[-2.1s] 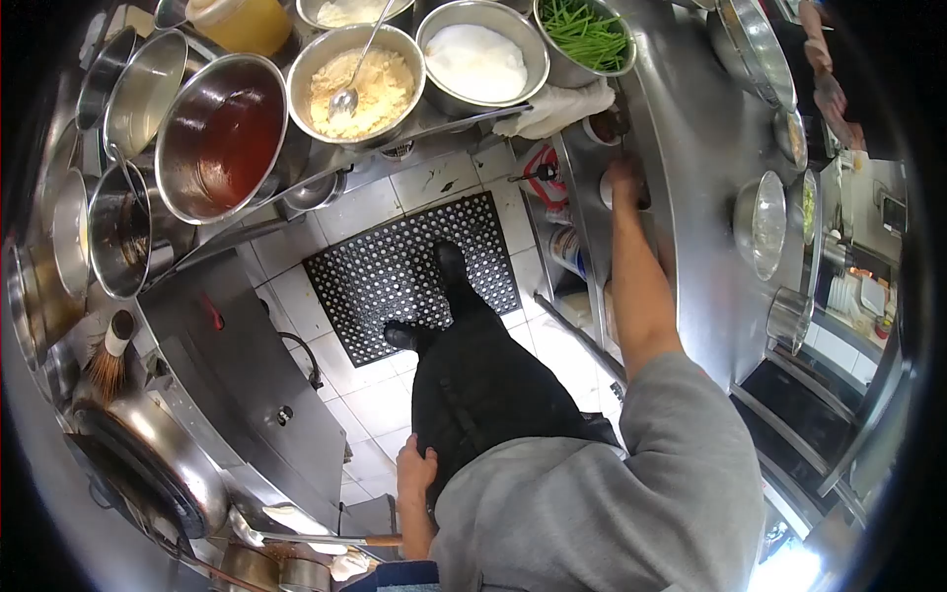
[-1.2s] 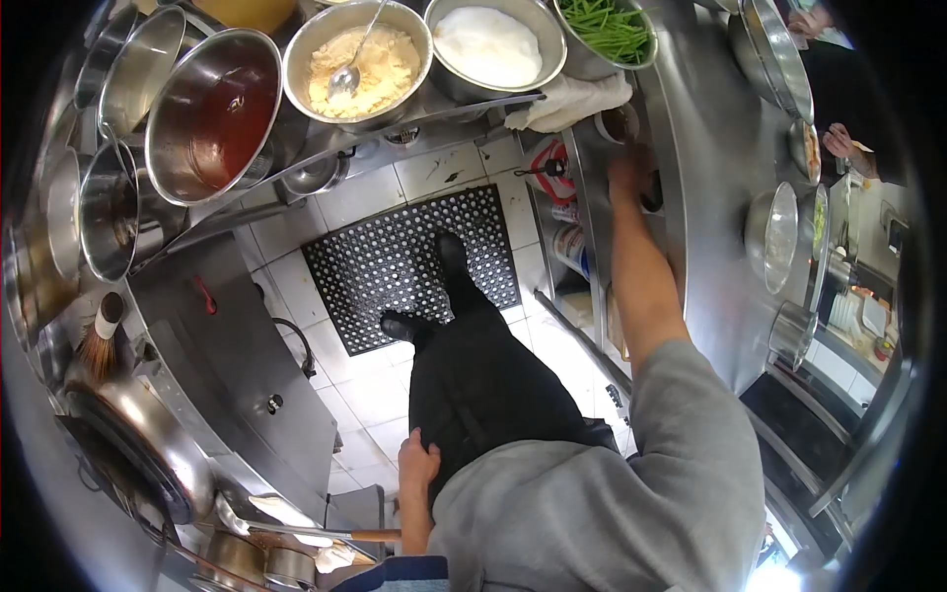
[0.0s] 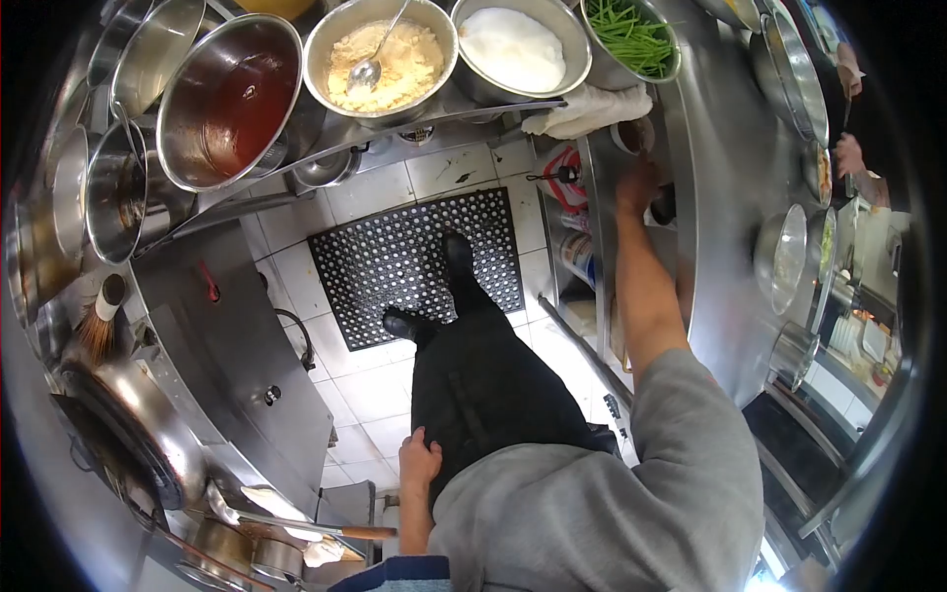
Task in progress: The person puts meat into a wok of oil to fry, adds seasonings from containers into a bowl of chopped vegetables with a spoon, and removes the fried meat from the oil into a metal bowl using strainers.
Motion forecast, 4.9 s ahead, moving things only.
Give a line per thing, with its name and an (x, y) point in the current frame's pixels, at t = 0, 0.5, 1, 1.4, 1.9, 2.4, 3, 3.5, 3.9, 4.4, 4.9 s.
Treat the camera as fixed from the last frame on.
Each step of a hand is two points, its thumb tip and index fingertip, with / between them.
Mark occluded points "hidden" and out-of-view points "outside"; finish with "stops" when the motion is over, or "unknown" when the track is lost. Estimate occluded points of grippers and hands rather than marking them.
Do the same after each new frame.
left hand: (435, 443)/(421, 428) (431, 443)/(417, 429) (428, 447)/(415, 433) (410, 440)/(398, 421) (389, 427)/(381, 411) (414, 413)/(404, 401) (414, 419)/(406, 411) (398, 428)/(394, 418) (402, 408)/(400, 412) (412, 419)/(403, 416) (398, 433)/(391, 431)
right hand: (635, 166)/(643, 151) (633, 171)/(643, 159) (616, 171)/(635, 155) (549, 336)/(551, 315) (750, 238)/(754, 223) (745, 247)/(750, 231) (744, 245)/(746, 229) (740, 247)/(743, 225) (723, 221)/(725, 198) (743, 244)/(742, 228) (794, 322)/(789, 295)

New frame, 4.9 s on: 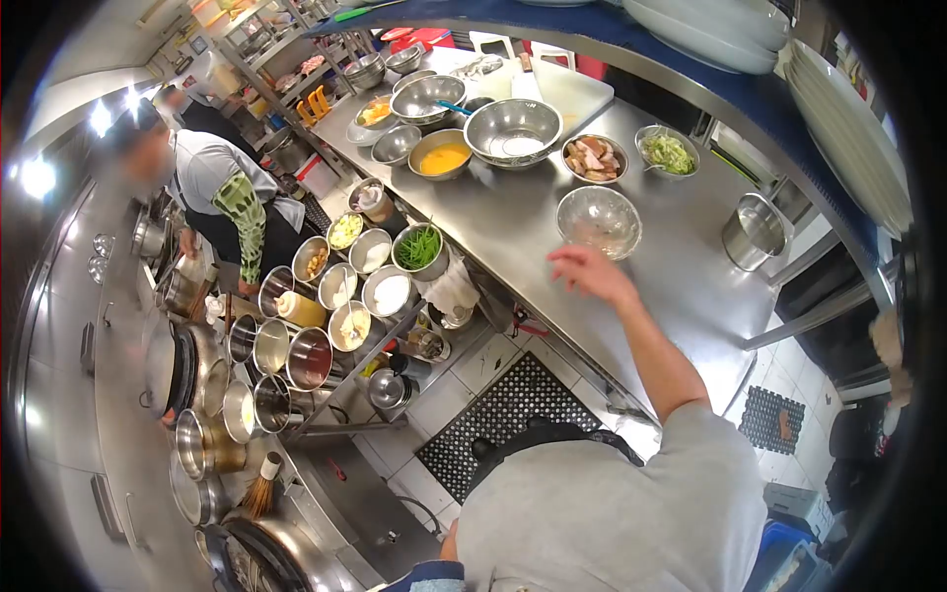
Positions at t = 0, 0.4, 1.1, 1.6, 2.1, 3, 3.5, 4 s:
shallow steel bowl with residue: (598, 222) (632, 221) hidden hidden hidden hidden hidden hidden
small steel meat bowl: (593, 160) (593, 160) (571, 191) (424, 301) (311, 391) (198, 548) (187, 553) (169, 525)
fine mesh strainer with metal handle: outside outside outside outside outside (214, 569) (215, 573) (212, 587)
pile of sliced meat: (593, 158) (593, 158) (569, 195) (421, 311) (308, 403) (210, 547) (200, 567) (212, 574)
left hand: (477, 528)/(475, 531) (477, 512)/(476, 516) (436, 523)/(437, 517) outside outside (243, 573)/(240, 572) (237, 569)/(234, 570) outside
right hand: (561, 264)/(553, 258) (566, 240)/(583, 221) (533, 214)/(531, 196) (404, 373)/(401, 354) (321, 392)/(317, 381) (192, 545)/(191, 545) (186, 544)/(176, 546) (163, 507)/(162, 505)

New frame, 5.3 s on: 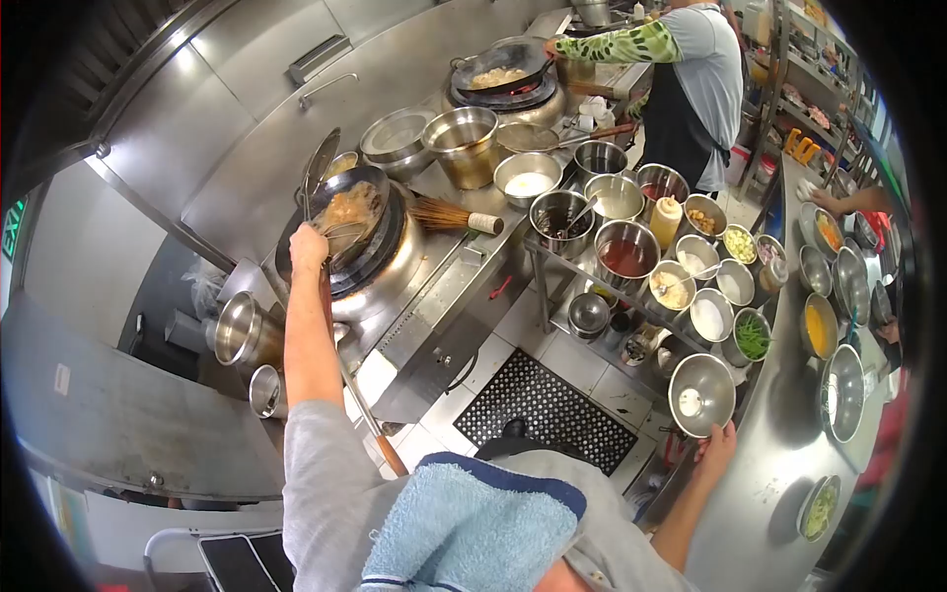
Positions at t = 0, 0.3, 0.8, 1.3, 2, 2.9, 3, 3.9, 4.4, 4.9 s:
small steel meat bowl: (701, 395) (697, 395) (680, 388) (682, 386) (663, 367) (685, 402) (680, 396) (725, 433) (754, 496) (754, 496)
fine mesh strainer with metal handle: (321, 163) (323, 181) (334, 218) (278, 213) (226, 330) (224, 329) (224, 329) hidden hidden hidden
left hand: (315, 236)/(311, 233) (296, 252)/(293, 245) (306, 255)/(303, 253) (273, 285)/(270, 275) (240, 363)/(240, 363) (327, 322)/(316, 302) (327, 335)/(313, 311) (378, 331)/(364, 304) (319, 299)/(307, 291) unknown
right hand: (716, 423)/(718, 413) (710, 424)/(711, 416) (694, 418)/(693, 411) (694, 416)/(693, 409) (678, 396)/(677, 394) (693, 432)/(692, 428) (690, 426)/(689, 420) (727, 473)/(725, 471) (720, 509)/(716, 499) unknown

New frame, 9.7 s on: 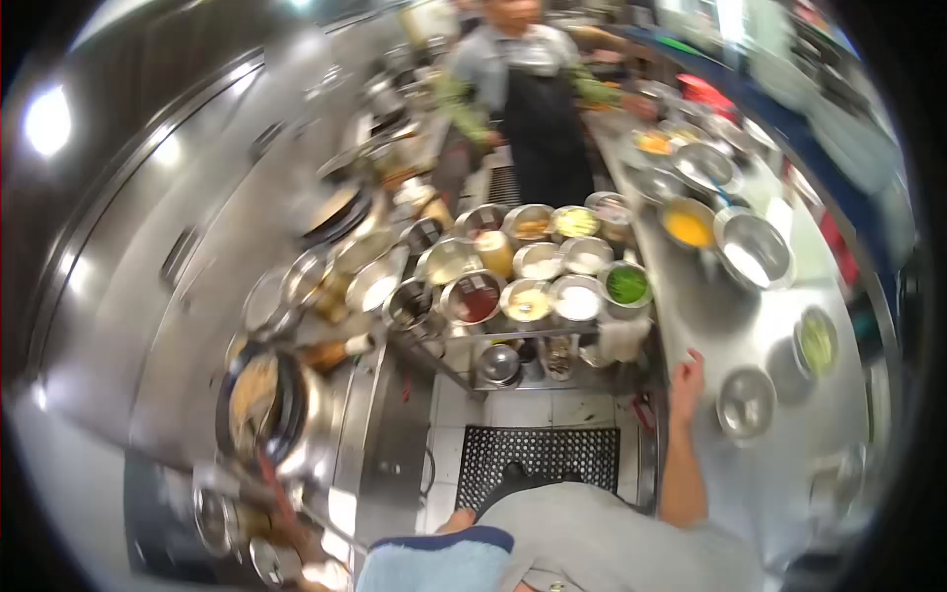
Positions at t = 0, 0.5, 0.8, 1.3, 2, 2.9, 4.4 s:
fine mesh strainer with metal handle: (212, 521) (212, 521) (212, 521) (212, 521) (194, 499) (243, 382) (219, 398)
left hand: (481, 516)/(479, 514) (479, 523)/(479, 527) (476, 531)/(478, 533) (481, 567)/(481, 568) outside (253, 495)/(244, 486) (229, 465)/(234, 464)
right hand: (682, 365)/(689, 352) (677, 361)/(683, 348) (677, 359)/(682, 347) (354, 459)/(347, 446) (223, 529)/(220, 527) (292, 363)/(286, 363) (294, 429)/(278, 420)

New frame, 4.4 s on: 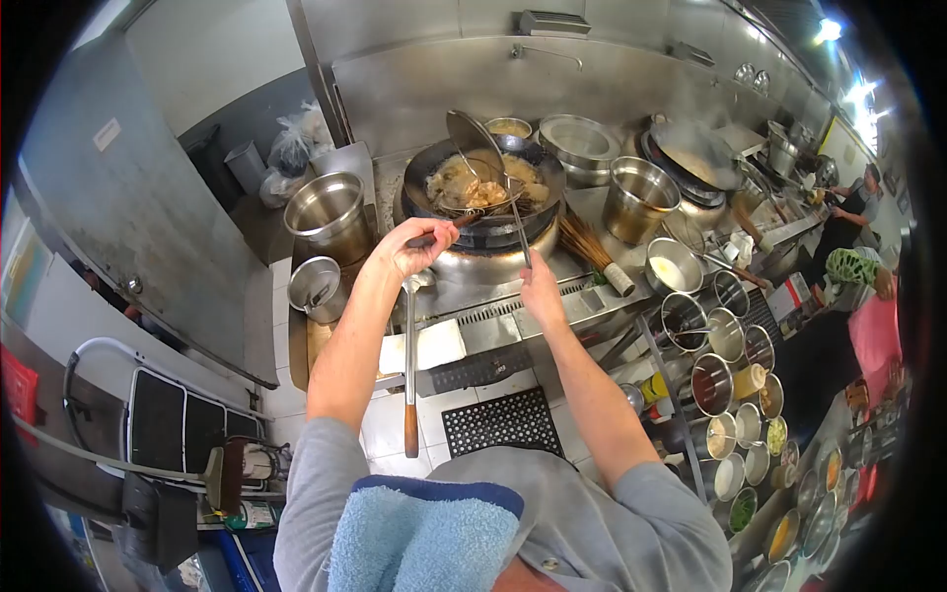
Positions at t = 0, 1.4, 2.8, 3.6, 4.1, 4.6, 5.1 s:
fine mesh strainer with metal handle: (476, 148) (492, 115) (402, 119) (369, 142) (442, 114) (521, 143) (532, 128)
wire skimmer with wooden handle: (482, 192) (454, 177) (309, 177) (287, 175) (304, 196) (319, 190) (364, 133)
golden fried meat pieces: (484, 194) (457, 177) (313, 178) (329, 216) stops
left hand: (444, 221)/(450, 226) (456, 289)/(453, 294) (320, 284)/(315, 283) (300, 294)/(293, 286) (304, 275)/(306, 273) (313, 265)/(322, 269) (388, 223)/(383, 222)
right hand: (534, 277)/(529, 251) (571, 269)/(566, 246) (483, 252)/(478, 230) (427, 258)/(422, 236) (473, 260)/(470, 244) (602, 236)/(599, 211) (625, 231)/(622, 212)

